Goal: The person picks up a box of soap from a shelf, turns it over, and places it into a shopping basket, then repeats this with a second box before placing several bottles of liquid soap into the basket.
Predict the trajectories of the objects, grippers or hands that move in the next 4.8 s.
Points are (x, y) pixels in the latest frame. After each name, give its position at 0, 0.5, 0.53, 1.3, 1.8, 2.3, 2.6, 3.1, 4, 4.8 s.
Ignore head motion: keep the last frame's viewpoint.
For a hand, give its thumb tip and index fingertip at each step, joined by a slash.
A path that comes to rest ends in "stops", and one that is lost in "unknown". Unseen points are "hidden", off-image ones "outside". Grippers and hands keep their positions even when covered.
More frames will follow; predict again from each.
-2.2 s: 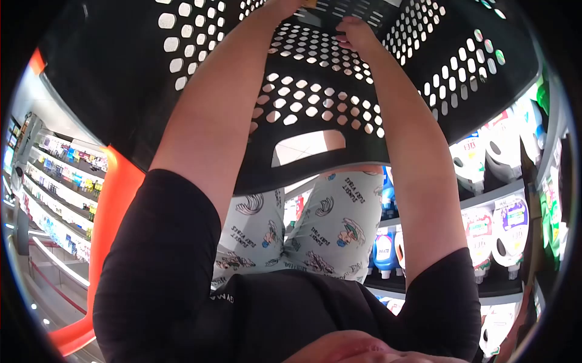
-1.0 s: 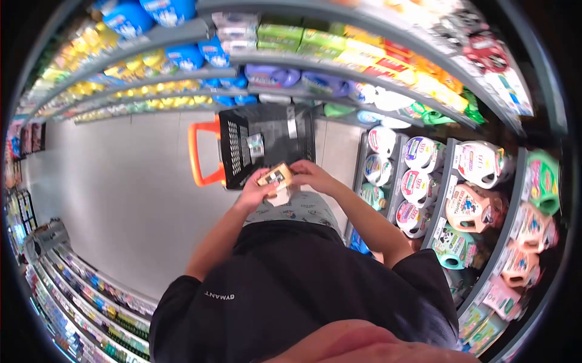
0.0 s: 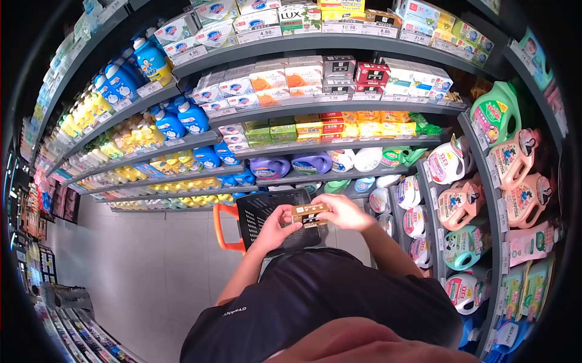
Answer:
gold and black soap box: (310, 215) (399, 18) (403, 12) (383, 3) (382, 2) (384, 5) (384, 5) (384, 5) hidden hidden
left hand: (298, 223)/(293, 208) (282, 227)/(276, 208) (283, 228)/(277, 210) (284, 240)/(281, 225) (289, 243)/(288, 227) (288, 243)/(287, 230) (288, 241)/(290, 233) (288, 241)/(290, 233) (276, 242)/(276, 238) (269, 253)/(272, 250)
right hand: (321, 216)/(316, 204) (415, 22)/(409, 8) (414, 14)/(409, 2) (397, 1)/outside (402, 0)/outside (414, 5)/outside (417, 6)/outside (423, 3)/outside (294, 242)/(294, 240) (277, 239)/(283, 237)

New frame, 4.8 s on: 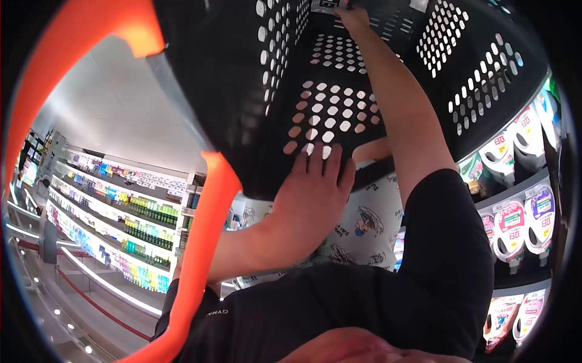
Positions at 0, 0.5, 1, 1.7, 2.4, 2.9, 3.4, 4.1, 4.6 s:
black and silver soap box: (327, 5) (330, 7) (387, 76) outside hidden hidden hidden hidden hidden
left hand: (333, 191)/(346, 162) (338, 195)/(352, 164) (376, 270)/(390, 248) outside unknown
right hand: (331, 10)/(344, 7) (329, 15)/(340, 16) (376, 84)/(392, 73) outside unknown

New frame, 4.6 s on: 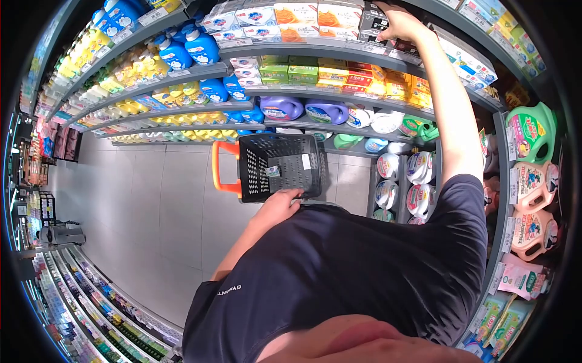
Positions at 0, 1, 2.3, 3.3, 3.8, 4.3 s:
black and silver soap box: (376, 20) hidden hidden (386, 27) stops
white and green soap box: (273, 171) (273, 171) (270, 172) (240, 175) (195, 158) (170, 147)
left hand: (299, 203)/(301, 192) (272, 198)/(277, 196) (279, 195)/(282, 192) (233, 182)/(229, 167) (194, 159)/(197, 151) (169, 146)/(177, 139)
right hand: (382, 38)/(374, 3) (311, 184)/(313, 184) (273, 166)/(273, 170) (254, 169)/(245, 177) (234, 162)/(234, 170) (238, 164)/(231, 167)

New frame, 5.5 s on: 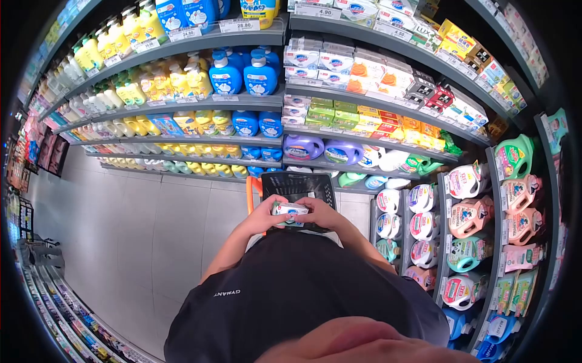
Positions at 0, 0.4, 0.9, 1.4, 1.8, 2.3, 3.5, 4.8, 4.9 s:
white and green soap box: (289, 214) (326, 171) (351, 125) (342, 173) (313, 201) (300, 186) (313, 201) (276, 192) (277, 190)
left hand: (289, 216)/(287, 204) (295, 201)/(295, 192) (291, 211)/(295, 205) (294, 211)/(297, 203) (316, 216)/(307, 188) (305, 203)/(294, 182) (312, 212)/(301, 188) (277, 203)/(269, 178) (280, 202)/(273, 177)
right hand: (296, 220)/(292, 207) (335, 177)/(333, 163) (359, 135)/(359, 119) (348, 179)/(348, 167) (322, 196)/(318, 195) (334, 193)/(328, 187) (374, 206)/(314, 195) (318, 185)/(306, 184) (313, 191)/(306, 181)

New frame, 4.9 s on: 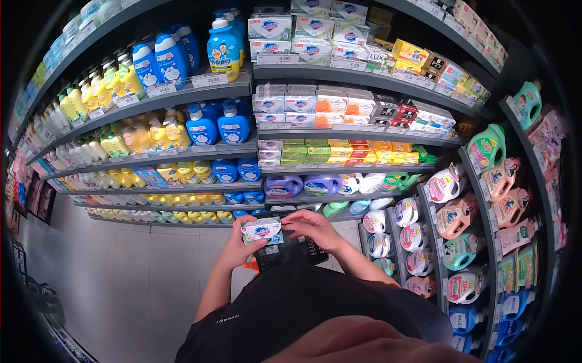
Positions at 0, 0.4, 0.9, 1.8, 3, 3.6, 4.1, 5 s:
white and green soap box: (262, 231) (287, 226) (359, 40) (353, 36) hidden hidden hidden hidden
white and green soap box: (272, 249) (272, 249) (272, 249) (272, 249) (272, 249) (272, 249) (276, 251) (287, 257)
left hand: (266, 242)/(256, 220) (271, 242)/(267, 218) (270, 248)/(269, 228) (280, 258)/(281, 243) (279, 262)/(279, 257) (284, 260)/(284, 258) unknown
right hand: (294, 227)/(286, 219) (301, 228)/(296, 212) (373, 49)/(374, 33) (366, 40)/(371, 31) (326, 254)/(325, 254) (292, 260)/(296, 255) unknown

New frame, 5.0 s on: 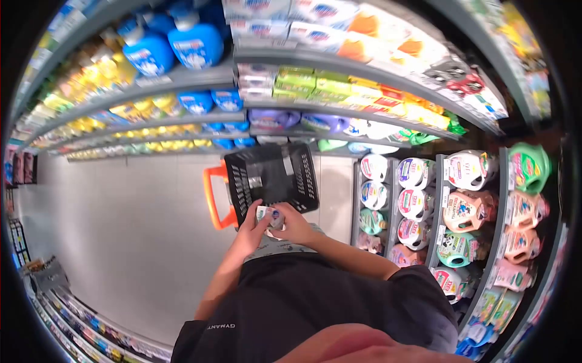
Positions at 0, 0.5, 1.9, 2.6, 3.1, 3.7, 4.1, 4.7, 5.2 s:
white and green soap box: (270, 217) (270, 210) (292, 215) (294, 216) (288, 218) outside hidden hidden hidden
left hand: (266, 217)/(261, 203) (257, 237)/(268, 219) (308, 263)/(294, 218) (302, 268)/(295, 223) (294, 270)/(287, 222) (282, 274)/(280, 226) (273, 275)/(270, 233) (272, 279)/(271, 239) (274, 281)/(278, 243)
right hand: (273, 232)/(272, 207) (281, 256)/(277, 224) (302, 243)/(296, 219) (304, 252)/(302, 227) (303, 255)/(298, 237) unknown

